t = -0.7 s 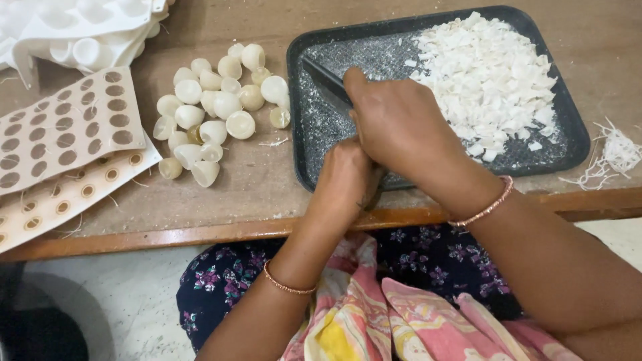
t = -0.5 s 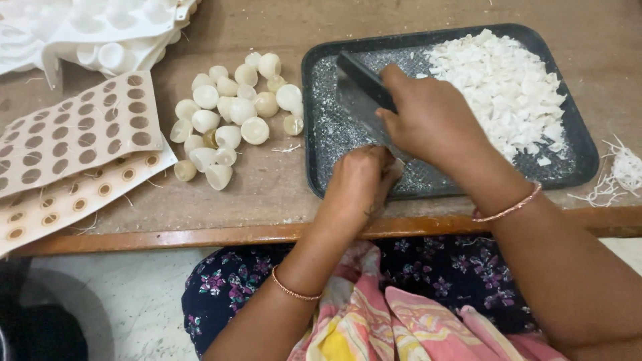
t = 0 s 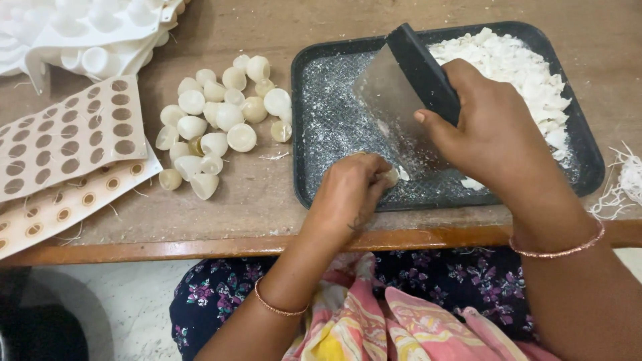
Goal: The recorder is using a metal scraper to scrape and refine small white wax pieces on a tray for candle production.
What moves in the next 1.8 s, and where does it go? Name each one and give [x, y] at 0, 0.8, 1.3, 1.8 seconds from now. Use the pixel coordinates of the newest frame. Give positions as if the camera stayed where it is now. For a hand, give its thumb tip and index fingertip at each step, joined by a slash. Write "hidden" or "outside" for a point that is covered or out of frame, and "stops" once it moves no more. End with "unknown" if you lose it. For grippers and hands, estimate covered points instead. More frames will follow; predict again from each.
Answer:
metal scraper with black handle: [409, 98] [386, 103] [373, 100] [349, 91]
right hand: [420, 117]/[441, 92] [399, 121]/[419, 100] [386, 116]/[401, 96] [380, 114]/[384, 99]

